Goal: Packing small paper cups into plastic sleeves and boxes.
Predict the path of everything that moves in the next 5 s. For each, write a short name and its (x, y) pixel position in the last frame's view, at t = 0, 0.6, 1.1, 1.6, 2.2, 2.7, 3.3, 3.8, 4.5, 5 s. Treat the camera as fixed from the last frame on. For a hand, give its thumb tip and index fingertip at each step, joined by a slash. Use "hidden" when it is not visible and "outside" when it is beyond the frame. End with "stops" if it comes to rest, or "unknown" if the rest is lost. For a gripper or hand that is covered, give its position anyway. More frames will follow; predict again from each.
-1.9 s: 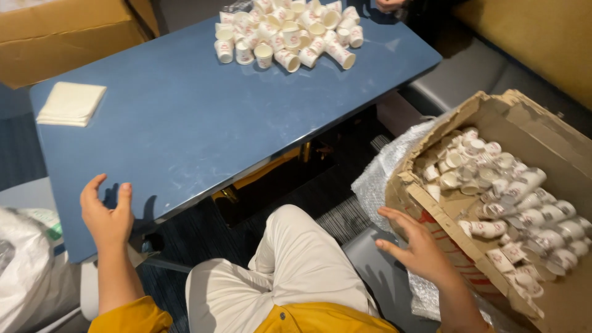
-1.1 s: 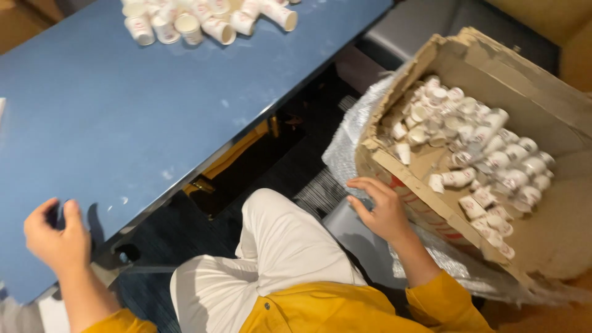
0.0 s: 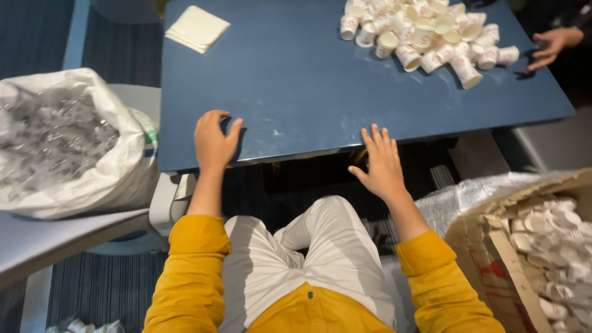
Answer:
clear plastic sleeve: hidden hidden hidden hidden (191, 91) (265, 104) (262, 101) (269, 106) (272, 99) (272, 127)
left hand: (240, 120)/(227, 116) (255, 119)/(238, 111) (235, 113)/(226, 106) (70, 166)/(64, 166) (182, 97)/(176, 89) (262, 104)/(252, 104) (250, 105)/(242, 109) (250, 103)/(241, 110) (246, 106)/(237, 111) (223, 87)/(259, 92)
right hand: (350, 167)/(368, 128) (349, 159)/(370, 126) (338, 101)/(352, 91) (340, 103)/(348, 104) (329, 104)/(340, 106) (271, 109)/(276, 88) (281, 101)/(287, 98) (291, 92)/(292, 85) (299, 87)/(318, 69) (290, 107)/(299, 73)

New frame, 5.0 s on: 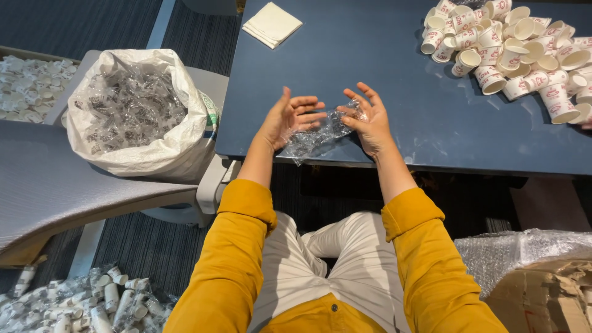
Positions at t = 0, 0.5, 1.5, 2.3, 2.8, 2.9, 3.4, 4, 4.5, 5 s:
clear plastic sleeve: (319, 135) (323, 140) (318, 132) (314, 116) (304, 121) (300, 118) (288, 115) (275, 105) (263, 107) (258, 103)
left hand: (281, 87)/(314, 98) (315, 133)/(317, 121) (299, 100)/(303, 97) (271, 101)/(272, 100) (262, 101)/(265, 103) (257, 101)/(259, 102) (248, 100)/(247, 102) (255, 107)/(228, 95) (309, 120)/(283, 93) (340, 117)/(327, 91)
right hand: (343, 118)/(359, 84) (344, 123)/(358, 88) (329, 139)/(341, 96) (355, 118)/(367, 94) (341, 120)/(349, 100) (338, 119)/(342, 105) (332, 120)/(339, 104) (329, 120)/(336, 102) (331, 119)/(337, 103) (361, 102)/(364, 98)

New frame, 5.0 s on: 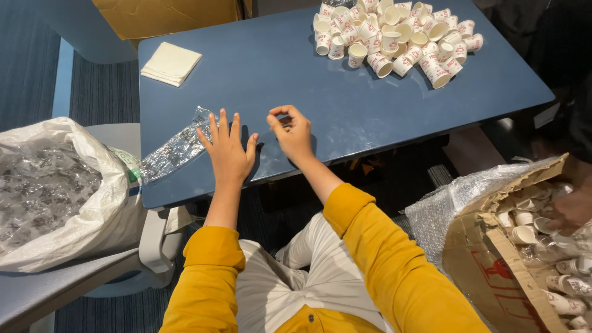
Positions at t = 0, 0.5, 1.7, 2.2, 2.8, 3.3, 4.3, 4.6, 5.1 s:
white paper cup with red print: (378, 63) (371, 57) (380, 64) (383, 68) (285, 107) (247, 137) stops
white paper cup with red print: hidden hidden (383, 74) (376, 76) (376, 76) (376, 76) (355, 86) (317, 104) (309, 119)
white paper cup with red print: hidden hidden (384, 80) (373, 81) (373, 81) (373, 81) (349, 89) (312, 108) (318, 108)
left hand: (257, 136)/(237, 115) (263, 139)/(238, 121) (259, 133)/(240, 129) (259, 133)/(240, 129) (263, 138)/(233, 113) (266, 147)/(249, 119) (254, 142)/(252, 119) (299, 128)/(283, 111) (316, 125)/(303, 112)
right hand: (270, 117)/(273, 112) (361, 75)/(371, 51) (372, 79)/(395, 65) (376, 70)/(392, 60) (295, 105)/(301, 89) (309, 103)/(313, 84) (358, 84)/(365, 83) (321, 100)/(325, 99) (320, 107)/(329, 104)

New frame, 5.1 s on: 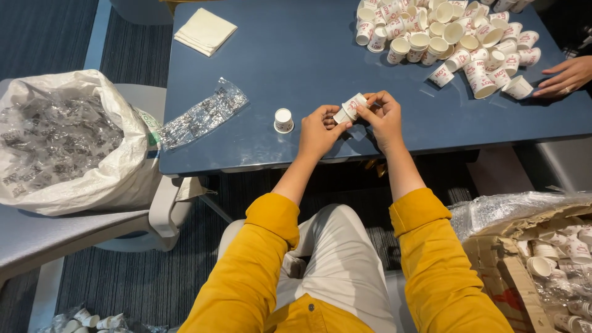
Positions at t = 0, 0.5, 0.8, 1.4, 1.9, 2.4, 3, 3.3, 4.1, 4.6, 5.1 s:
white paper cup with red print: (344, 115) (341, 114) (338, 110) (273, 92) (266, 103) (283, 112) (299, 105) (303, 102) (291, 112) (287, 113) (285, 119)
left hand: (351, 123)/(339, 107) (345, 121)/(338, 107) (339, 115)/(335, 104) (275, 103)/(272, 87) (263, 111)/(259, 95) (279, 113)/(282, 97) (298, 130)/(285, 92) (302, 137)/(290, 96) (292, 125)/(284, 98) (281, 118)/(283, 101) (279, 126)/(286, 105)
right hand: (359, 105)/(368, 103) (360, 104)/(371, 97) (358, 109)/(370, 92) (364, 101)/(378, 88) (298, 121)/(301, 104) (290, 123)/(284, 100) (297, 114)/(304, 100) (301, 110)/(309, 96) (292, 121)/(295, 102) (293, 120)/(292, 100) (290, 126)/(287, 111)

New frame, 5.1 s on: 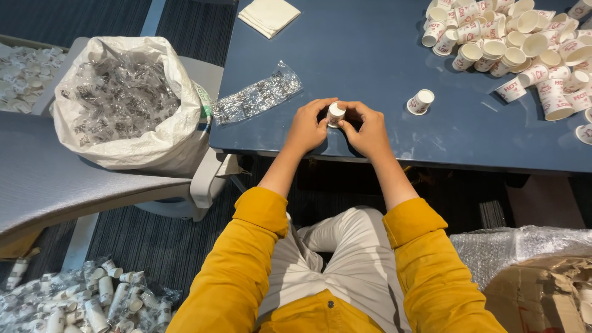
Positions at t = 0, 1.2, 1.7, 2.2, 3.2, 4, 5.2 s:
white paper cup with red print: (420, 102) (344, 102) (338, 105) (333, 114) stops
white paper cup with red print: (511, 90) (511, 90) (511, 90) (511, 90) (511, 85) (371, 95) (335, 99)
left hand: (327, 119)/(337, 99) (325, 104)/(326, 84) (332, 110)/(335, 91) (331, 106)/(333, 102) (326, 106)/(327, 95) (329, 107)/(327, 90) (330, 107)/(327, 95)
right hand: (339, 121)/(339, 105) (343, 110)/(357, 85) (341, 110)/(347, 92) (336, 117)/(336, 105) (486, 96)/(516, 80) (371, 107)/(384, 86) (343, 104)/(344, 86)

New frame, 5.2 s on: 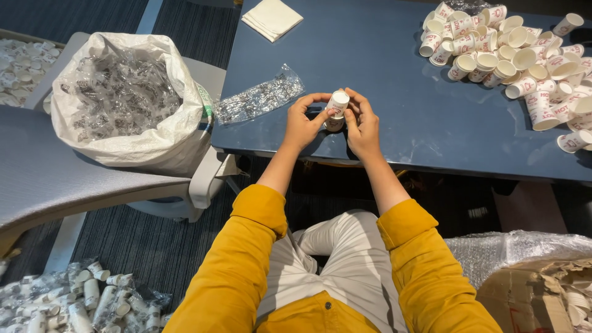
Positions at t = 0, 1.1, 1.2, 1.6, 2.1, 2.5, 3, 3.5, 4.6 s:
white paper cup with red print: (338, 103) (331, 116) stops
white paper cup with red print: (462, 68) (462, 68) (462, 68) (462, 68) (452, 76) (426, 98) (414, 107) (405, 113) (404, 116)
white paper cup with red print: hidden hidden hidden hidden hidden (434, 99) (422, 106) (416, 109) (414, 119)
left hand: (333, 110)/(330, 98) (331, 108)/(333, 100) (331, 109)/(332, 99) (328, 105)/(329, 93) (318, 101)/(323, 92) (318, 101)/(322, 94) (408, 127)/(402, 101) (403, 115)/(400, 104) (400, 112)/(402, 106)
right hand: (346, 108)/(347, 90) (336, 120)/(331, 104) (334, 120)/(331, 103) (420, 92)/(434, 76) (441, 91)/(446, 79) (435, 104)/(440, 101) (425, 112)/(424, 104) (422, 113)/(422, 108) (428, 118)/(425, 112)

